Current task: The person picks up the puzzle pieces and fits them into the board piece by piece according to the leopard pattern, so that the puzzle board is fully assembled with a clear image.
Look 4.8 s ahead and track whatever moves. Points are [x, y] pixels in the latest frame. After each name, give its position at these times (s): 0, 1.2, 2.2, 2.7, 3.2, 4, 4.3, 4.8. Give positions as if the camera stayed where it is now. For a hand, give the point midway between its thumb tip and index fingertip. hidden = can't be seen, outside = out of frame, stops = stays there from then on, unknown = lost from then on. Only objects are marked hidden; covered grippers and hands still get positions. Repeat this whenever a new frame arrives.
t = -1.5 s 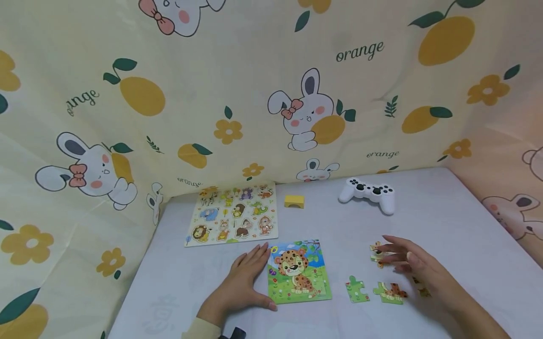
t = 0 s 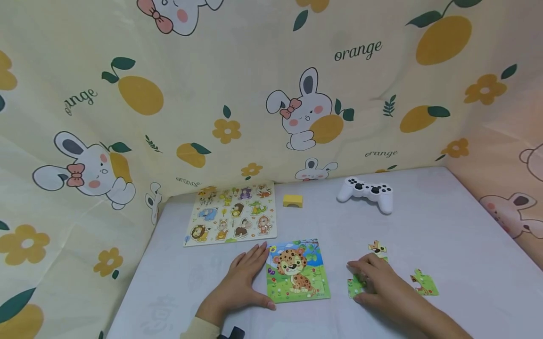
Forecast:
green grass corner puzzle piece: [355, 286] [312, 280] [276, 288] stops
right hand: [353, 285] [310, 271] [283, 281] [284, 284] [288, 282] [345, 257] [383, 245] [420, 241]

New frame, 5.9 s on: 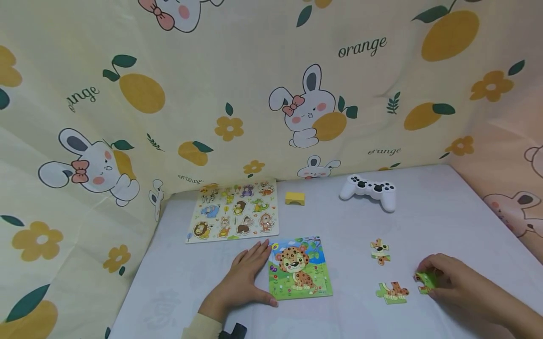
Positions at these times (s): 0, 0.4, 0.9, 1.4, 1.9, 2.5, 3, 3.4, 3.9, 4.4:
green puzzle piece with leopard tail: [427, 281] [413, 266] [361, 273] [324, 275] [319, 279] [319, 283] stops
right hand: [425, 280] [413, 261] [364, 262] [330, 265] [319, 274] [320, 283] [330, 279] [354, 259] [395, 249] [398, 274]

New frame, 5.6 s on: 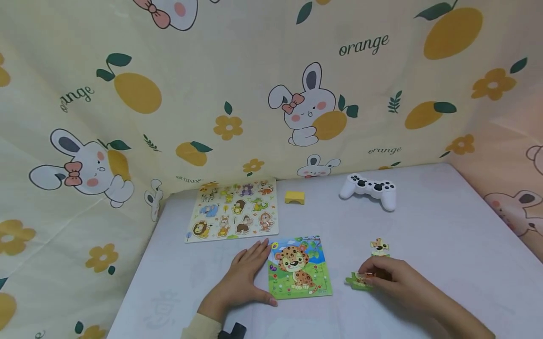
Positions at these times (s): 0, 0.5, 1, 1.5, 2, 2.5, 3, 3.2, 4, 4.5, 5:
leopard body puzzle piece: [360, 282] [321, 287] [301, 283] stops
right hand: [366, 279] [327, 283] [306, 281] [303, 281] [302, 281] [302, 293] [302, 301] [302, 293] [369, 226] [398, 216] [377, 247]

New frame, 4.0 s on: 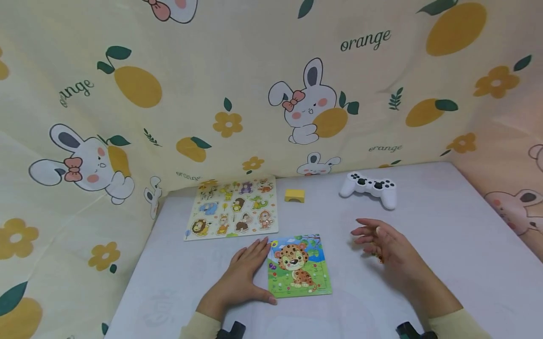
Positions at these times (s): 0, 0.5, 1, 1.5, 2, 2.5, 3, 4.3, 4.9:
leopard face puzzle piece: [378, 252] [378, 252] [380, 247] [380, 242] [366, 244] [335, 255] [314, 261] [291, 264] [291, 263]
right hand: [369, 225] [399, 215] [377, 246] [376, 243] [368, 234] [340, 248] [321, 255] [299, 270] [298, 279]

